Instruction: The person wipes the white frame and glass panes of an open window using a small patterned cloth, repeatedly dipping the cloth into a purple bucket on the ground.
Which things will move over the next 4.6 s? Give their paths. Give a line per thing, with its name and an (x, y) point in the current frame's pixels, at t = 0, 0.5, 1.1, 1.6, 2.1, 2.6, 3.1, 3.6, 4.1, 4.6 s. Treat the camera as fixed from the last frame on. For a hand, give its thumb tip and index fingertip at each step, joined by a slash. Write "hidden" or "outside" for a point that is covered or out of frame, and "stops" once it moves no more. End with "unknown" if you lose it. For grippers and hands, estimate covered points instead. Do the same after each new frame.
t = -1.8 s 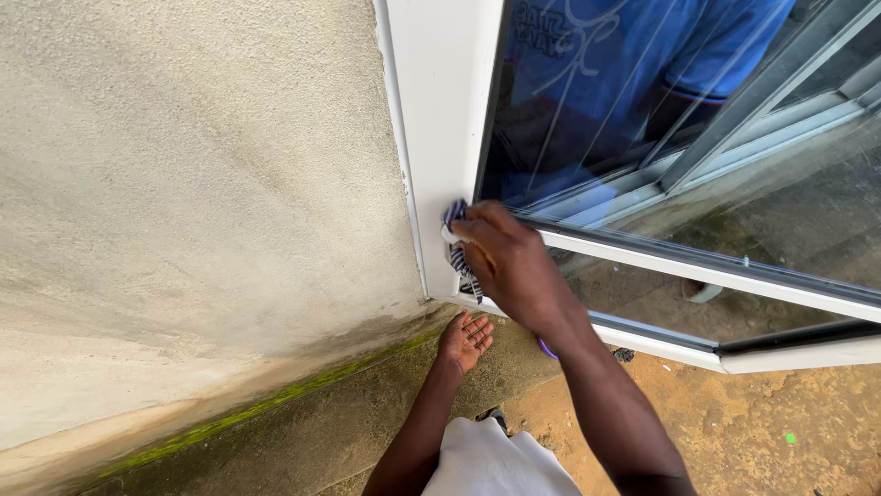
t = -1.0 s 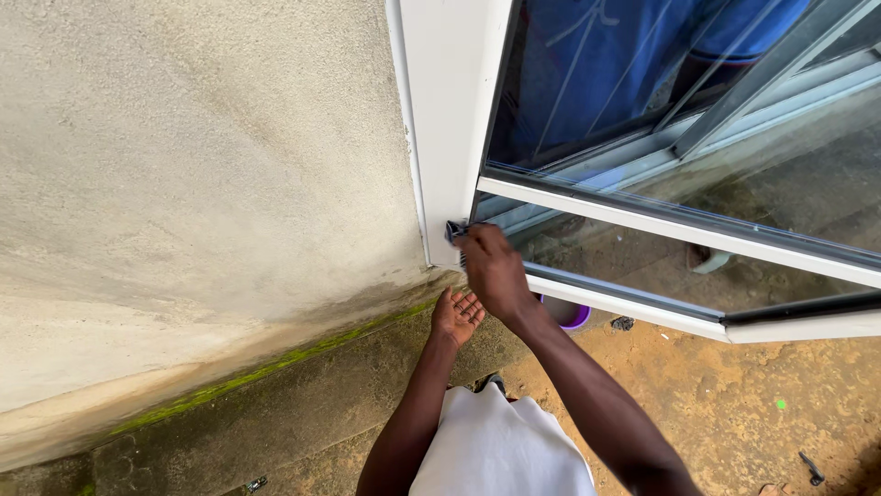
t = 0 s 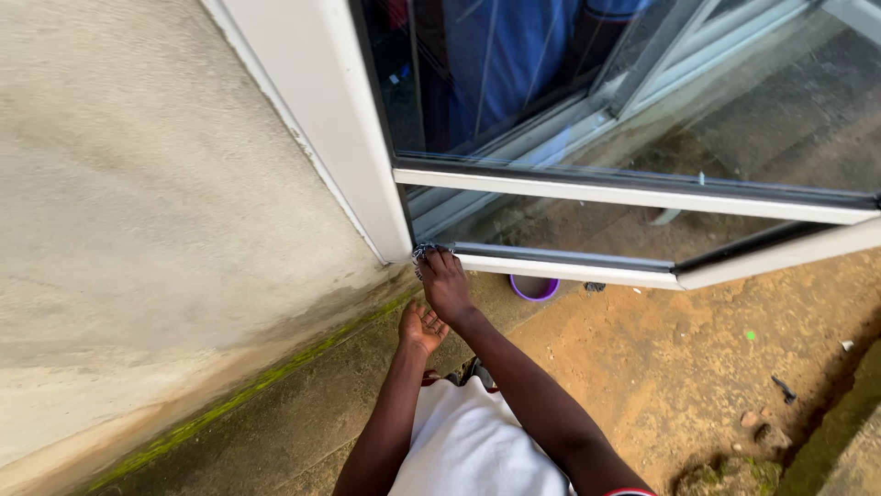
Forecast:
small patterned cloth: (427, 255) (508, 257) (496, 298) (561, 251) (506, 217) (416, 227) (496, 256) (553, 278) (453, 263) (402, 255)
left hand: (413, 296)/(426, 302) (451, 280)/(453, 279) (482, 299)/(479, 289) (452, 280)/(445, 273) (446, 286)/(440, 280) (429, 282)/(428, 277) (434, 286)/(436, 285) (426, 279)/(429, 278) (401, 285)/(412, 286) (392, 296)/(401, 295)
right hand: (427, 274)/(422, 258) (506, 283)/(519, 275) (493, 308)/(504, 282) (559, 267)/(572, 257) (503, 217)/(514, 217) (422, 238)/(419, 228) (497, 261)/(495, 256) (551, 281)/(557, 271) (448, 260)/(454, 261) (411, 246)/(410, 246)

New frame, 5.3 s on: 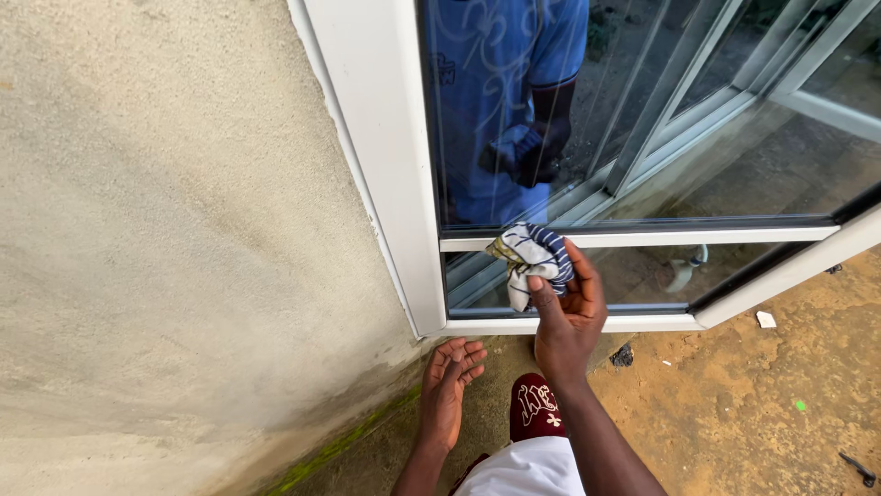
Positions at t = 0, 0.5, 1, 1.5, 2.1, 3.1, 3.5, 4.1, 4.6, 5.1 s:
small patterned cloth: (531, 262) (638, 103) (631, 29) (489, 175) (649, 126) (665, 112) (547, 77) outside (520, 43) (486, 172)
left hand: (459, 351)/(466, 341) (488, 343)/(495, 332) (525, 298)/(539, 288) (498, 269)/(508, 272) (499, 241)/(509, 226) (527, 263)/(520, 228) (520, 272)/(512, 235) (523, 284)/(519, 240) (485, 276)/(484, 251) (448, 269)/(454, 251)
right hand: (535, 281)/(557, 250) (617, 135)/(662, 118) (612, 77)/(631, 45) (495, 189)/(496, 177) (663, 132)/(671, 120) (652, 124)/(673, 108) (558, 99)/(561, 81) outside (485, 81)/(477, 52) (494, 197)/(490, 175)

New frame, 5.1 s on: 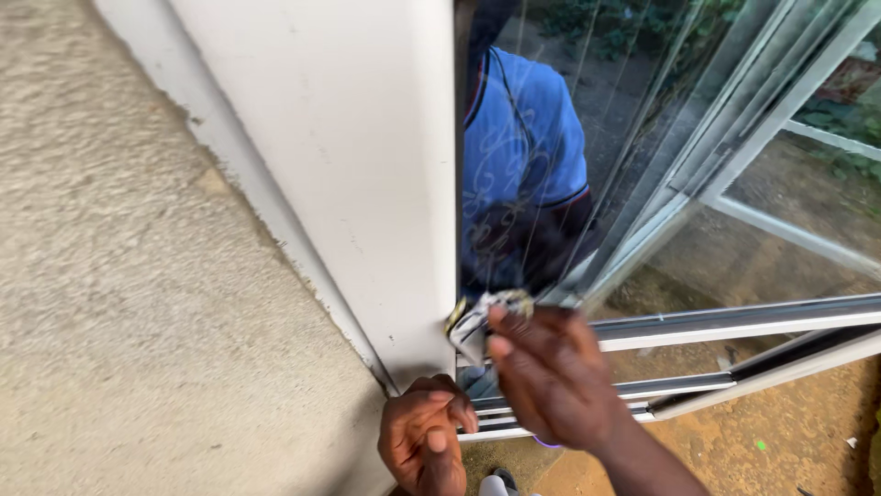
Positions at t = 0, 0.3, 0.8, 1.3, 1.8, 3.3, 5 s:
small patterned cloth: (482, 320) (486, 78) (489, 344) (714, 155) (614, 43) outside outside
left hand: (438, 429)/(441, 394) (463, 421)/(467, 381) (448, 430)/(454, 391) (490, 421)/(496, 380) (510, 422)/(518, 392) (788, 466)/(791, 422) outside
right hand: (493, 345)/(489, 333) (457, 205)/(448, 195) (488, 373)/(482, 359) (660, 212)/(671, 182) (594, 157)/(627, 93) outside outside

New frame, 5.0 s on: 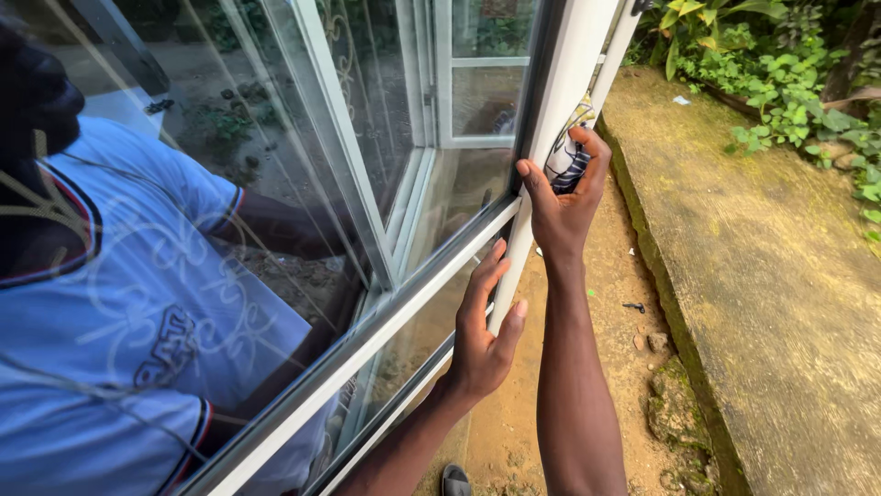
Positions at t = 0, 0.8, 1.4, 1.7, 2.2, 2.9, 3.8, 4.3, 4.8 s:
small patterned cloth: (567, 154) (575, 168) (581, 178) (573, 99) (584, 30) (664, 16) (530, 236) (467, 265) (469, 230)
left hand: (520, 307)/(506, 261) (561, 344)/(560, 297) (548, 344)/(547, 293) (547, 356)/(543, 313) (537, 353)/(533, 314) (535, 352)/(527, 329) (531, 342)/(533, 323) (525, 448)/(514, 442) (497, 458)/(490, 440)
right hand: (520, 165)/(569, 137) (656, 23)/(659, 18) (603, 153)/(618, 137) (551, 169)/(553, 135) (555, 108)/(567, 74) (642, 60)/(653, 21) (515, 255)/(528, 246) (457, 293)/(452, 286) (448, 266)/(444, 259)

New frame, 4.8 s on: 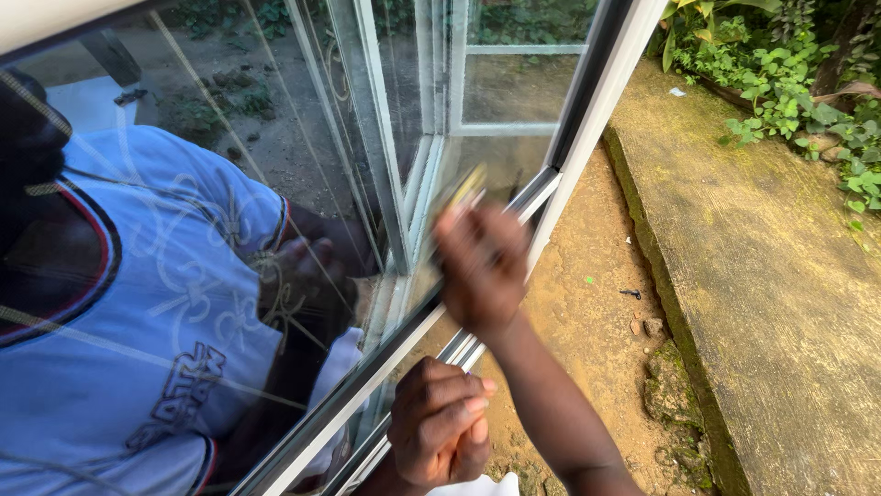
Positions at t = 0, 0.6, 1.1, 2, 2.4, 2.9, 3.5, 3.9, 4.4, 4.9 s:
small patterned cloth: (461, 197) (396, 215) (523, 33) outside outside outside (473, 193) (486, 126) (498, 169) (345, 332)
left hand: (486, 416)/(479, 398) (428, 438)/(414, 417) (383, 419)/(376, 396) (360, 459)/(356, 419) (395, 439)/(391, 404) (455, 390)/(449, 365) (453, 400)/(442, 377) (432, 413)/(425, 396) (381, 429)/(374, 412) outside/(321, 480)
right hand: (442, 235)/(435, 225) (392, 258)/(376, 249) (531, 16)/outside (55, 230)/outside outside outside (464, 198)/(476, 178) (462, 187)/(459, 146) (491, 192)/(500, 154) (349, 376)/(333, 377)

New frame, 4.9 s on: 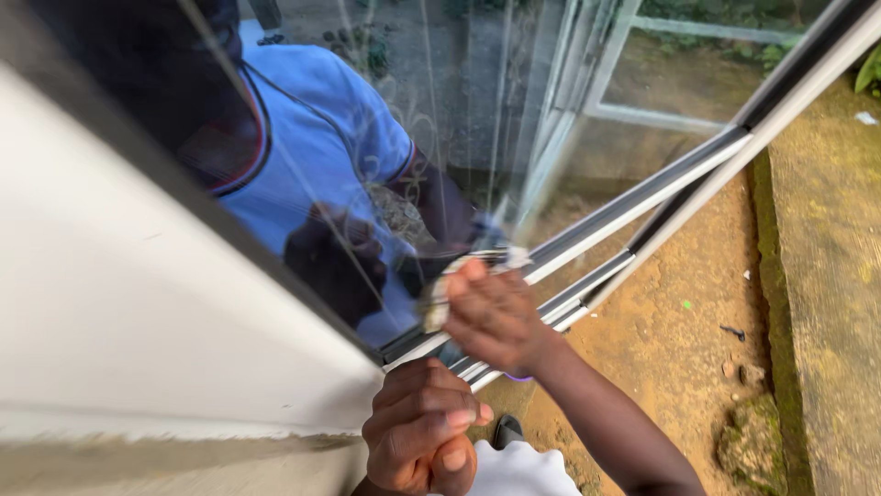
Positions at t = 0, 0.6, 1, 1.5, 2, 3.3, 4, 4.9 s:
small patterned cloth: (461, 276) (389, 161) (599, 35) (238, 41) (373, 302) (532, 261) (528, 252) (569, 255)
left hand: (456, 441)/(456, 407) (440, 436)/(446, 406) (444, 435)/(445, 410) (443, 433)/(447, 410) (420, 442)/(420, 415) (460, 431)/(458, 404) (491, 416)/(488, 390) (630, 377)/(630, 351)
right hand: (455, 318)/(443, 315) (356, 239)/(341, 231) (553, 75)/outside (280, 149)/(251, 78) (369, 323)/(364, 315) (542, 267)/(538, 251) (527, 275)/(518, 255) (562, 271)/(557, 269)

